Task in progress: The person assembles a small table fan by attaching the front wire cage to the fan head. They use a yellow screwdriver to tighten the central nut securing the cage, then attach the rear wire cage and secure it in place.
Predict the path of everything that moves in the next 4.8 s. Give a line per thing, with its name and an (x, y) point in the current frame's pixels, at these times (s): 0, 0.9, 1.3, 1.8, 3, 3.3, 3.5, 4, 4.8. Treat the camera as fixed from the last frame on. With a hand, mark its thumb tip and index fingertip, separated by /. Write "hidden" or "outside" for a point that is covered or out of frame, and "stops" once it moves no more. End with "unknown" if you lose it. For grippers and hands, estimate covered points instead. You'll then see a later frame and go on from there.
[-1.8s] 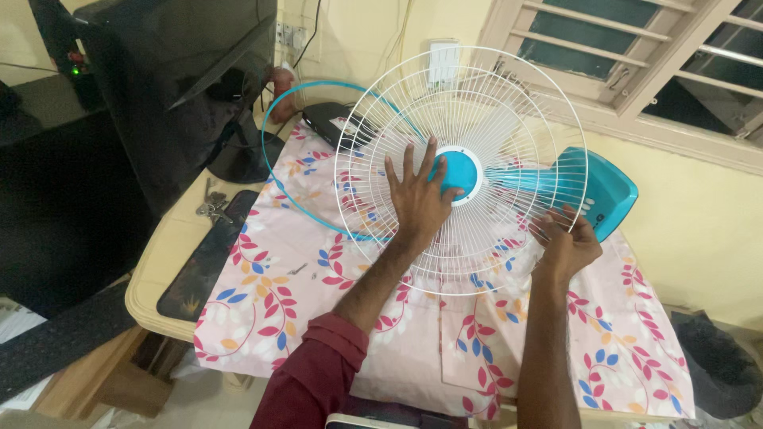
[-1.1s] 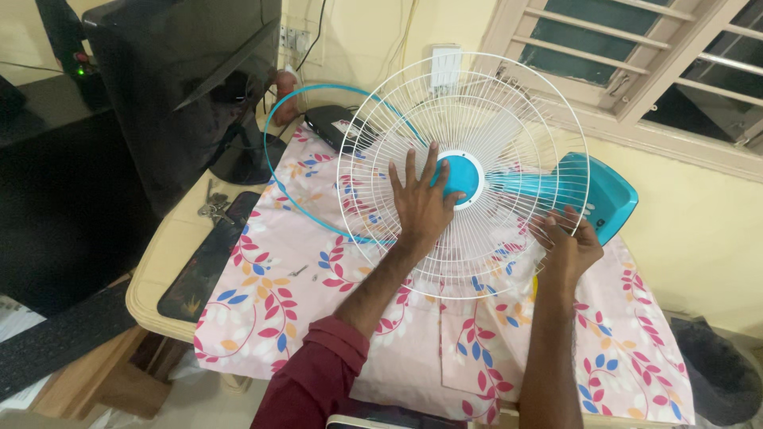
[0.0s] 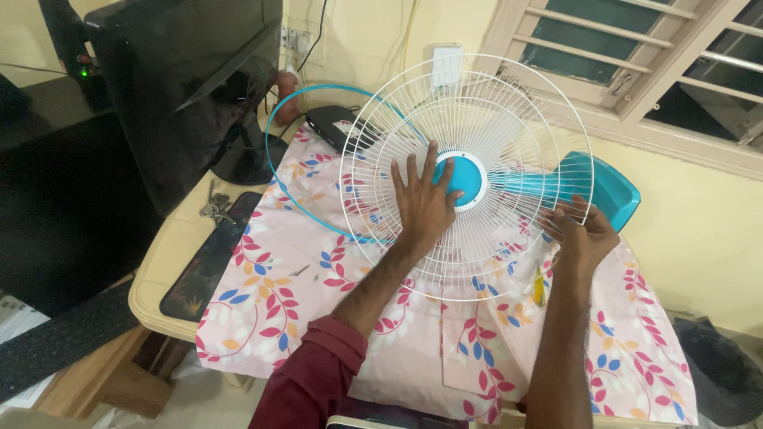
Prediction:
right hand: (560, 210)/(569, 197) (563, 219)/(576, 211) (558, 220)/(570, 211) (558, 218)/(569, 210) (561, 213)/(571, 205) (562, 213)/(572, 202) (566, 212)/(576, 203) (562, 215)/(573, 205) (563, 217)/(574, 208)

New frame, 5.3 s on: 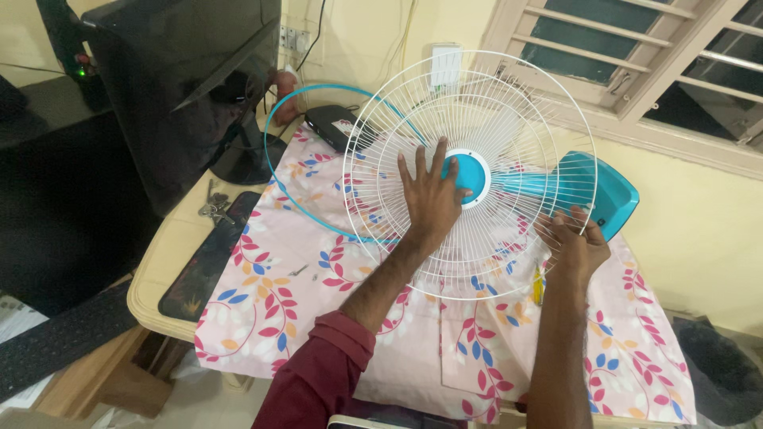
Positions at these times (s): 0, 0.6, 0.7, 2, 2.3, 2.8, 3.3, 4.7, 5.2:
small metal screw: (315, 276) (315, 276) (315, 276) (315, 276) (315, 276) (315, 276) hidden (313, 275) (448, 169)
right hand: (558, 219)/(570, 210) (557, 218)/(570, 209) (558, 216)/(570, 206) (562, 212)/(572, 198) (562, 212)/(570, 201) (493, 218)/(496, 209) (325, 279)/(305, 276) (330, 279)/(324, 278) (453, 168)/(453, 156)

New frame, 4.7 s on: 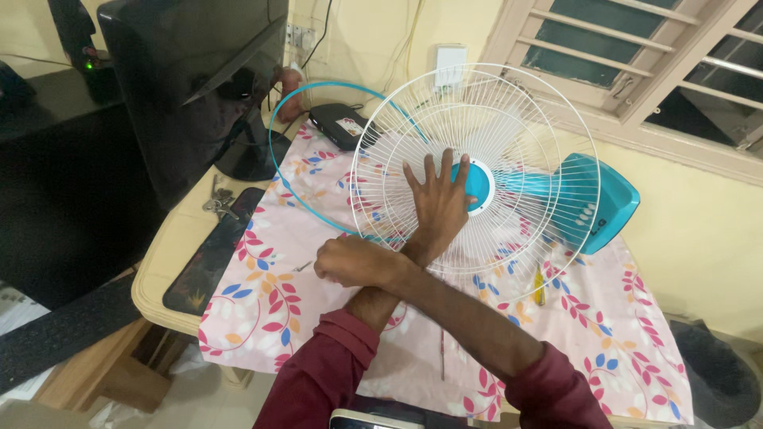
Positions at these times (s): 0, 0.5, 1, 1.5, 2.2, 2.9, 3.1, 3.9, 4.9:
yellow screwdriver: (539, 284) (539, 284) (539, 284) (539, 284) (539, 284) (539, 284) (539, 284) (539, 284) (611, 250)
small metal screw: (317, 273) (454, 170) (470, 161) stops
right hand: (334, 277)/(329, 276) (459, 169)/(460, 157) (478, 163)/(475, 160) (477, 164)/(475, 158) (475, 166)/(477, 159) (476, 163)/(477, 156) (476, 162)/(479, 155) (504, 170)/(507, 164) (605, 257)/(612, 248)

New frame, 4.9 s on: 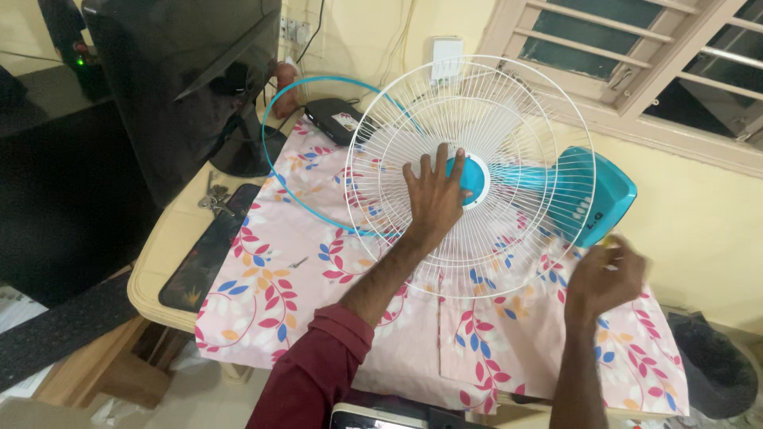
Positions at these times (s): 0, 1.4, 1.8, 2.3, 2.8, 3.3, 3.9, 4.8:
yellow screwdriver: (608, 243) (494, 162) (488, 161) (482, 155) (482, 157) (496, 157) stops
right hand: (603, 251)/(609, 241) (497, 164)/(502, 147) (486, 161)/(491, 141) (486, 166)/(488, 127) (481, 152)/(484, 125) (494, 156)/(499, 138) (496, 157)/(505, 137) (495, 155)/(508, 139)

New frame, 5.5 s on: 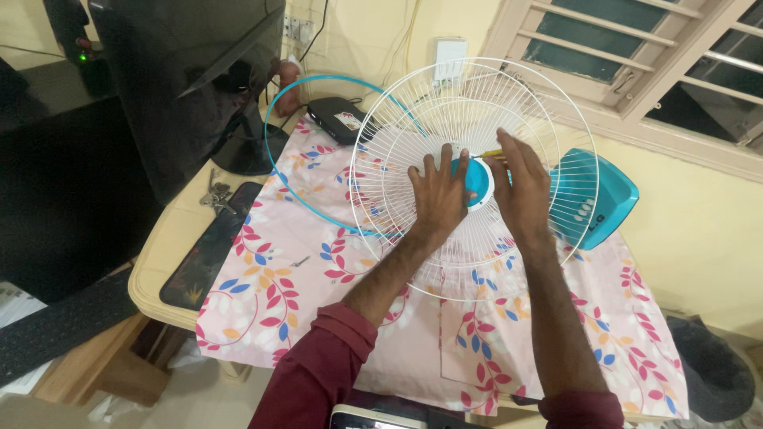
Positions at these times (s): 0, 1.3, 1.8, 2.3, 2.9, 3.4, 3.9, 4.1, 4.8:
yellow screwdriver: (491, 154) (486, 149) (489, 151) (491, 149) (487, 151) (488, 151) (530, 146) (636, 204) (582, 246)
right hand: (490, 159)/(500, 133) (494, 152)/(495, 131) (495, 153)/(496, 128) (488, 149)/(496, 137) (492, 148)/(501, 133) (486, 154)/(490, 129) (548, 151)/(559, 140) (663, 219)/(669, 206) (576, 228)/(586, 218)

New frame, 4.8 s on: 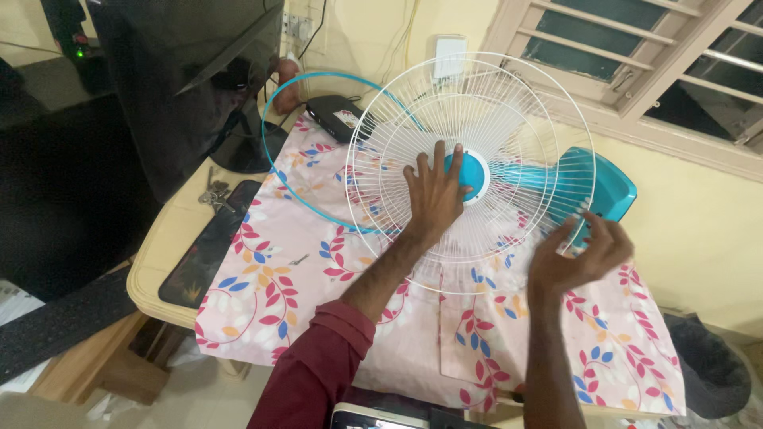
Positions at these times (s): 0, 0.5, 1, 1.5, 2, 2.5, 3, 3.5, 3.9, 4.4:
yellow screwdriver: (583, 243) (543, 275) stops
small metal screw: (299, 259) (299, 259) (295, 263) (292, 268) (287, 247) (392, 220) (483, 197) (479, 194) stops
right hand: (577, 225)/(586, 215) (318, 263)/(297, 249) (318, 270)/(299, 271) (315, 276)/(305, 275) (312, 253)/(290, 247) (429, 197)/(428, 186) (486, 203)/(491, 187) (482, 196)/(480, 189) (478, 194)/(479, 188) (483, 201)/(480, 185)

